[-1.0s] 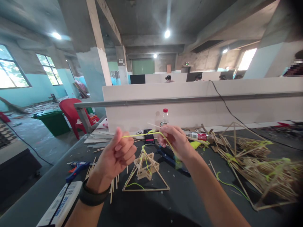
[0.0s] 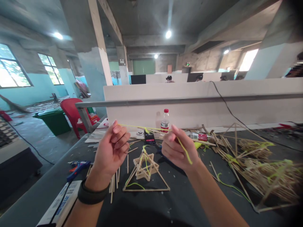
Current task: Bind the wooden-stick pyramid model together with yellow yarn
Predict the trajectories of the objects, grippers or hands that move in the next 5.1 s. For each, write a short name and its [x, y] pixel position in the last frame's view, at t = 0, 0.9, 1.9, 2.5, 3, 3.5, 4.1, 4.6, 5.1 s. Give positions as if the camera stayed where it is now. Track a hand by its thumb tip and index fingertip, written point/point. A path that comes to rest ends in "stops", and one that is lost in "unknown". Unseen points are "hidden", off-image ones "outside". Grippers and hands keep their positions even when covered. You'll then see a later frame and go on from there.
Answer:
long wooden stick: [177, 137] [166, 151] [182, 149] [178, 136] [193, 136] [192, 133] [174, 151] [173, 154] [178, 152]
knotted yellow yarn strand: [145, 129] [144, 132] [151, 137] [139, 137] [141, 140] [129, 139] [87, 177] [86, 166] [95, 139]
left hand: [119, 121]/[115, 133] [130, 134]/[131, 125] [135, 137]/[134, 142] [116, 125]/[114, 134] [121, 123]/[122, 126] [113, 137]/[104, 151] [90, 139]/[70, 161] [77, 124]/[62, 145] [90, 122]/[87, 118]
right hand: [170, 125]/[166, 143] [155, 133]/[155, 145] [164, 128]/[168, 147] [157, 132]/[162, 145] [168, 126]/[175, 139] [169, 125]/[174, 136] [171, 156]/[166, 154] [176, 152]/[168, 152] [177, 144]/[171, 145]

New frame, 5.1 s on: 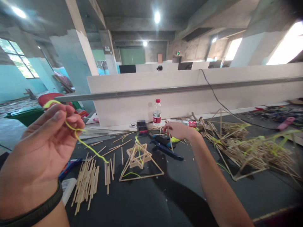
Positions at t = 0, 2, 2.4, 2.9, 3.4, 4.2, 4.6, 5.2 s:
long wooden stick: [170, 140] hidden hidden hidden [165, 156] stops
spool of yellow yarn: [176, 139] [190, 143] [159, 119] [151, 127] [127, 117] [123, 117] [105, 113] [117, 119]
knotted yellow yarn strand: [77, 134] [79, 132] [92, 142] [131, 163] hidden hidden [116, 165] [131, 177]
left hand: [67, 115]/[62, 110] [73, 116]/[67, 110] [95, 122]/[98, 118] [155, 166]/[156, 152] [136, 138]/[131, 145] [128, 140]/[129, 138] [110, 129]/[111, 133] [117, 139]/[118, 134]
right hand: [169, 133]/[164, 134] [184, 130]/[189, 120] [161, 131]/[163, 100] [155, 139]/[165, 108] [176, 102]/[170, 122] [161, 115]/[166, 133] [185, 105]/[189, 122] [169, 108]/[182, 118]

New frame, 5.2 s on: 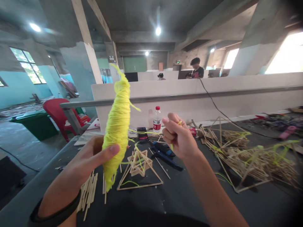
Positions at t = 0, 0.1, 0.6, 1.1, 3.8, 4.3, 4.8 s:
spool of yellow yarn: [117, 128] [127, 136] [129, 137] [120, 136] [104, 130] [94, 121] [103, 119]
knotted yellow yarn strand: [128, 185] [132, 188] [131, 181] [137, 175] [117, 153] [108, 136] hidden
left hand: [117, 146]/[118, 142] [122, 153]/[126, 145] [120, 147]/[127, 144] [111, 138]/[117, 142] [100, 136]/[106, 134] [90, 126]/[104, 126] [107, 142]/[116, 135]
right hand: [165, 119]/[178, 128] [161, 124]/[162, 126] [143, 143]/[159, 153] [126, 163]/[132, 157] [190, 115]/[195, 135] [206, 148]/[210, 159] [122, 199]/[128, 175]

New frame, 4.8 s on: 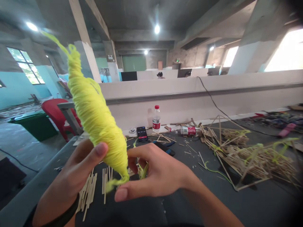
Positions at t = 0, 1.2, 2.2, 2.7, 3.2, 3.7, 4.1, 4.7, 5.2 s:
spool of yellow yarn: [97, 119] [163, 131] [172, 139] stops
knotted yellow yarn strand: hidden [68, 156] [78, 151] [51, 175] [68, 162] [129, 136] [133, 143] [138, 149] [132, 151]
short yellow yarn strand: [128, 182] [128, 182] hidden hidden [121, 185] [136, 139] [140, 139] [145, 137] [135, 153]
left hand: [103, 142]/[112, 135] [73, 128]/[73, 117] [88, 125]/[87, 123] [49, 123]/[43, 135] [71, 124]/[73, 123] [132, 132]/[134, 131] [136, 134]/[140, 133] [140, 138]/[145, 140] [135, 136]/[138, 142]
right hand: [119, 201]/[125, 175] [169, 144]/[172, 145] [127, 189]/[121, 188] [127, 186]/[122, 190] [135, 199]/[130, 192] [139, 130]/[142, 134] [140, 130]/[141, 134] [146, 124]/[147, 130] [137, 141]/[137, 143]

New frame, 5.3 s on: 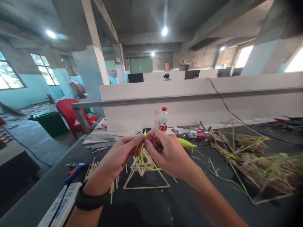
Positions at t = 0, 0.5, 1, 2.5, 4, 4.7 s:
knotted yellow yarn strand: [143, 151] [143, 148] [144, 145] [144, 137] [143, 136] [144, 144]
short yellow yarn strand: [146, 140] [154, 132] [153, 128] [166, 164] [159, 162] [160, 163]
left hand: [144, 137]/[146, 146] [147, 137]/[150, 138] [148, 136]/[151, 138] [143, 132]/[143, 133] [144, 134]/[141, 147] [146, 134]/[148, 132]
right hand: [147, 144]/[148, 146] [149, 152]/[149, 153] [150, 134]/[147, 136] [148, 148]/[155, 154] [154, 137]/[162, 150] [151, 136]/[152, 150]

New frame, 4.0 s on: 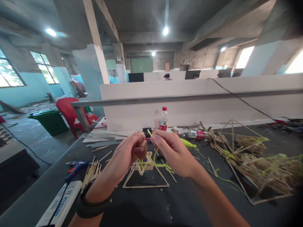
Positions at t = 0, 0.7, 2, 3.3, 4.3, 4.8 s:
knotted yellow yarn strand: [143, 136] [144, 143] [149, 159] [136, 173] [133, 173] [131, 179]
short yellow yarn strand: [159, 161] [160, 162] [172, 162] [174, 162] [167, 160] [170, 160]
left hand: [144, 133]/[141, 146] [147, 134]/[149, 132] [149, 137]/[152, 138] [151, 142]/[153, 146] [151, 145]/[152, 149] [152, 149]/[151, 156]
right hand: [154, 136]/[162, 150] [151, 136]/[152, 150] [153, 144]/[149, 138] [156, 148]/[150, 138] [154, 145]/[153, 143] [154, 149]/[153, 149]

